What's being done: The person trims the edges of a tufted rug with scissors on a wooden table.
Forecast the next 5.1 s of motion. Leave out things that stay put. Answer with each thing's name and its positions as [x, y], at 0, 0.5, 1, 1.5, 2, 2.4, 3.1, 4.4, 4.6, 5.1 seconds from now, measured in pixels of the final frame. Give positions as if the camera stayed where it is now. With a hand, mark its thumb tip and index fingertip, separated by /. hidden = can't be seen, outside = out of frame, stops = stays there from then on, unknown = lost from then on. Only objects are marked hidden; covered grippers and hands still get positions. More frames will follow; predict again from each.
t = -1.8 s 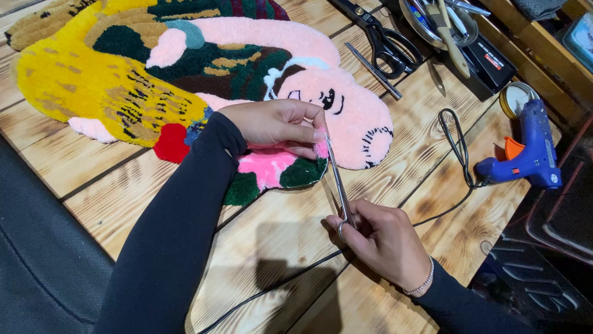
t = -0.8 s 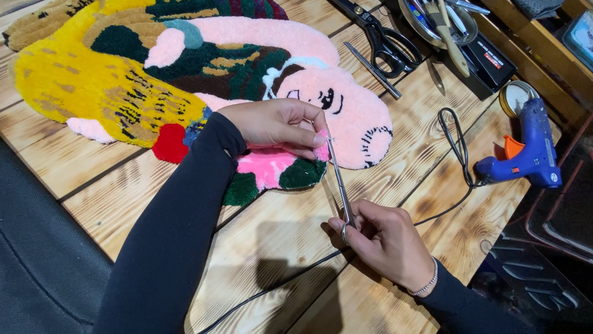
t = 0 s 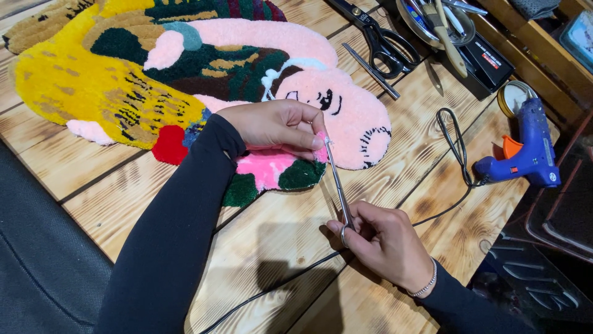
silver scissors: [343, 199] [343, 195] [344, 197] [344, 198] [346, 196] [346, 194] [346, 195] [371, 177] [378, 178] [397, 185]
colorful tufted rug: [207, 84] [208, 85] [208, 84] [209, 84] [208, 83] [207, 83] [208, 82] [213, 81] [215, 80] [239, 90]
left hand: [318, 143]/[319, 145] [319, 142]/[320, 145] [318, 143]/[319, 145] [318, 144]/[319, 144] [317, 144]/[319, 144] [318, 144]/[318, 145] [318, 144]/[320, 146] [326, 149]/[343, 145] [332, 158]/[347, 150] [331, 162]/[302, 163]
right hand: [335, 228]/[353, 233] [336, 223]/[344, 224] [338, 225]/[356, 231] [338, 227]/[358, 234] [342, 229]/[359, 236] [349, 225]/[366, 232] [345, 225]/[353, 234] [371, 190]/[371, 215] [380, 194]/[373, 216] [394, 210]/[386, 210]

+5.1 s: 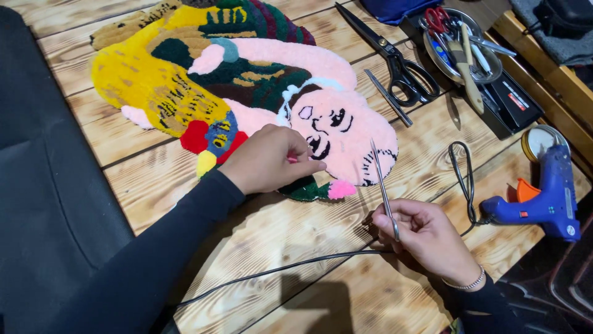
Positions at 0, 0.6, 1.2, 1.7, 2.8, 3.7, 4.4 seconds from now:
silver scissors: [385, 199] [339, 159] [336, 165] [341, 168] [378, 227] [376, 226] [379, 221]
colorful tufted rug: [243, 96] [243, 96] [227, 104] stops
left hand: [319, 169]/[295, 168] [288, 199]/[282, 200] [308, 188]/[307, 187] [319, 193]/[325, 194] [315, 194]/[325, 197] [317, 192]/[324, 196] [317, 186]/[327, 195]
right hand: [380, 221]/[374, 221] [341, 199]/[349, 183] [337, 197]/[333, 186] [341, 195]/[336, 196] [405, 246]/[412, 265] [396, 246]/[404, 262] [404, 237]/[413, 258]

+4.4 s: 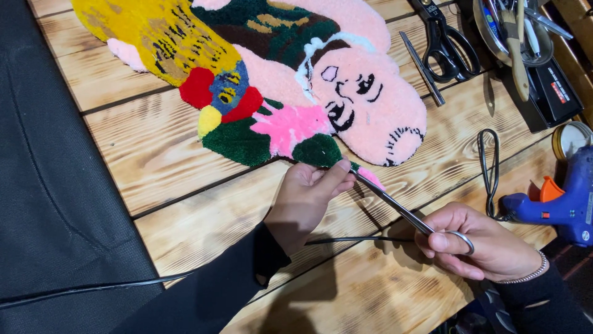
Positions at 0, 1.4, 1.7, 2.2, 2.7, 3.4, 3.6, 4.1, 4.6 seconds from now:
silver scissors: [406, 214] [428, 217] [412, 211] [410, 201] [409, 200] [406, 195] stops
left hand: [345, 164]/[353, 176] [346, 168]/[356, 167] [350, 172]/[362, 167] [351, 172]/[359, 168] stops
right hand: [433, 238]/[436, 260] [442, 265]/[433, 248] [421, 250]/[434, 224] [427, 242]/[437, 216] [420, 233]/[441, 222] [430, 228]/[431, 212] [431, 228]/[434, 213] [426, 225]/[438, 213] [429, 225]/[435, 207]

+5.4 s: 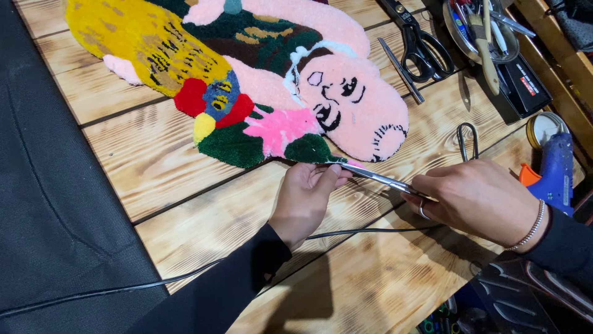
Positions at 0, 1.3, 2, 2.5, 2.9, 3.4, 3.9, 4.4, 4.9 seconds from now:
right hand: [416, 209]/[416, 196] [411, 208]/[425, 197] [417, 207]/[417, 197] [422, 206]/[419, 191] [423, 202]/[423, 188] [423, 208]/[423, 200] [417, 203]/[412, 186] [422, 197]/[423, 184] [421, 199]/[420, 186]

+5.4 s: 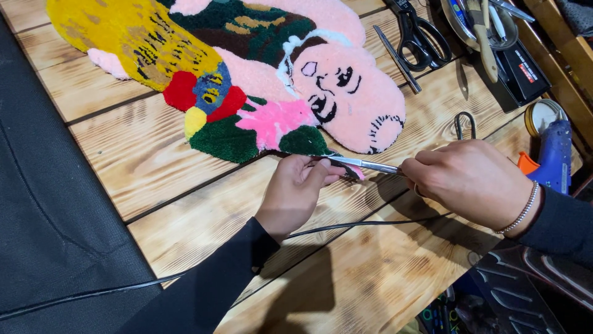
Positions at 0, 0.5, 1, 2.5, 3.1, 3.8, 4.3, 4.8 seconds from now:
silver scissors: [378, 167] [379, 169] [378, 167] [381, 169] [394, 198] [385, 185] [380, 183] [383, 181]
left hand: [327, 162]/[336, 165] [328, 162]/[338, 166] [327, 162]/[335, 165] [327, 162]/[339, 162] [324, 158]/[328, 153] stops
right hand: [420, 186]/[417, 173] [412, 190]/[413, 178] [417, 185]/[417, 175] [421, 189]/[416, 177] [408, 238]/[437, 236] [388, 216]/[414, 224] [379, 212]/[402, 222] [389, 205]/[421, 212]

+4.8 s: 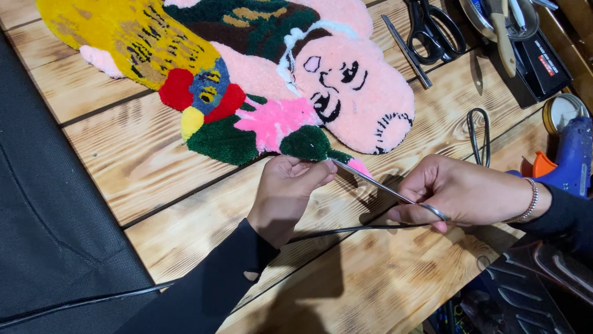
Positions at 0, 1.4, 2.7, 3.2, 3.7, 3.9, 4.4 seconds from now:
right hand: [397, 218]/[432, 227] [403, 221]/[446, 224] [401, 216]/[433, 226] [399, 217]/[431, 225] [403, 219]/[433, 229] [400, 217]/[430, 227] [395, 217]/[425, 226]

